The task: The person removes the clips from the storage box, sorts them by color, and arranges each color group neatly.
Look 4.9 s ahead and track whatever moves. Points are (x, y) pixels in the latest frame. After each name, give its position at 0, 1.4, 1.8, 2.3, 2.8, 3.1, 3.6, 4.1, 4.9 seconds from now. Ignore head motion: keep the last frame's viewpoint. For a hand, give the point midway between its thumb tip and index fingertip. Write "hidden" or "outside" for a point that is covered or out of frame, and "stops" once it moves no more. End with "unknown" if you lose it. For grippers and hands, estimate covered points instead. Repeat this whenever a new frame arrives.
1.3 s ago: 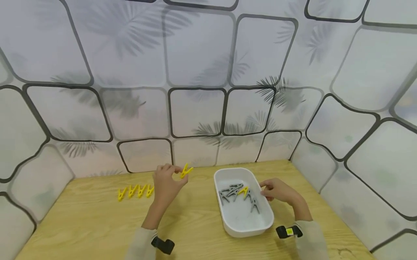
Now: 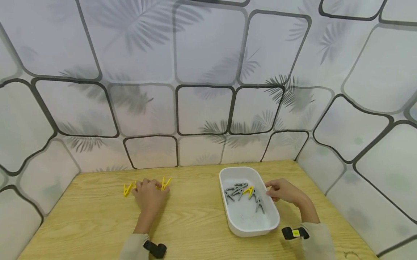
left hand: (164, 188) (164, 190) (164, 187) (166, 180) (190, 173) (212, 170) (246, 168) (254, 179) (250, 189)

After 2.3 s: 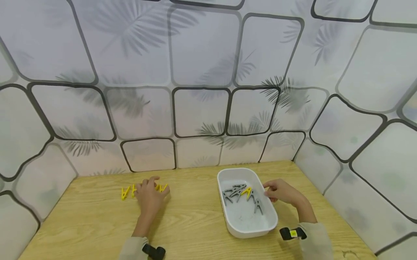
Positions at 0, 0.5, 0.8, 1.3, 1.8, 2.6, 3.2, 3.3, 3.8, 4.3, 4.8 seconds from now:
left hand: (164, 182) (188, 175) (209, 171) (243, 169) (252, 180) (248, 189) (248, 193) (248, 193) (242, 191) (244, 191) (247, 192)

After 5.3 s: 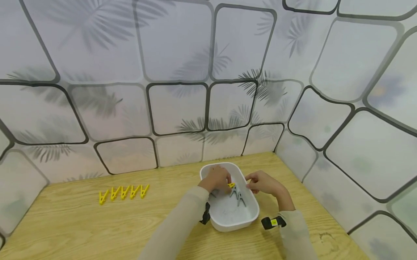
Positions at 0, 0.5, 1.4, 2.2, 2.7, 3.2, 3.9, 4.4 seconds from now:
yellow clip: (231, 186) (232, 187) (222, 179) (196, 179) (161, 178) (148, 182) (151, 188) (151, 190)
left hand: (230, 188) (229, 188) (222, 182) (194, 180) (161, 180) (149, 185) (151, 192) (152, 193)

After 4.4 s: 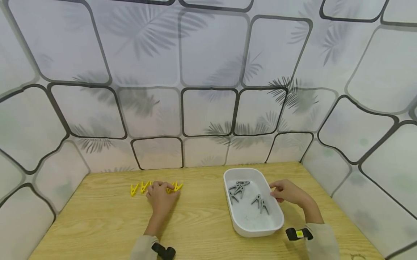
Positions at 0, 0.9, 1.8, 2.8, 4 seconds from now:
left hand: (177, 190) (179, 186) (234, 172) (257, 189) (259, 196)

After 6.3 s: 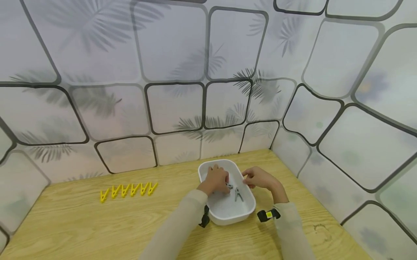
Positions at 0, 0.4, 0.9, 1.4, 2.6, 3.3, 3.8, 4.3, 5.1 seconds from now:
gray clip: (231, 187) (231, 187) (229, 181) (219, 174) (128, 184) (101, 198) (95, 203) (95, 208) (98, 209)
left hand: (227, 188) (229, 189) (228, 185) (220, 177) (127, 185) (101, 198) (98, 205) (94, 212) (97, 215)

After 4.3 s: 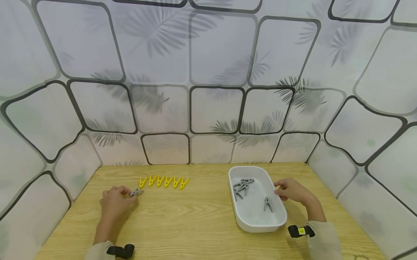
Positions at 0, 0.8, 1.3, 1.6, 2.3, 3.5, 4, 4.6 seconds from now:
left hand: (134, 196) (136, 199) (138, 191) (141, 183) (193, 170) (243, 189) stops

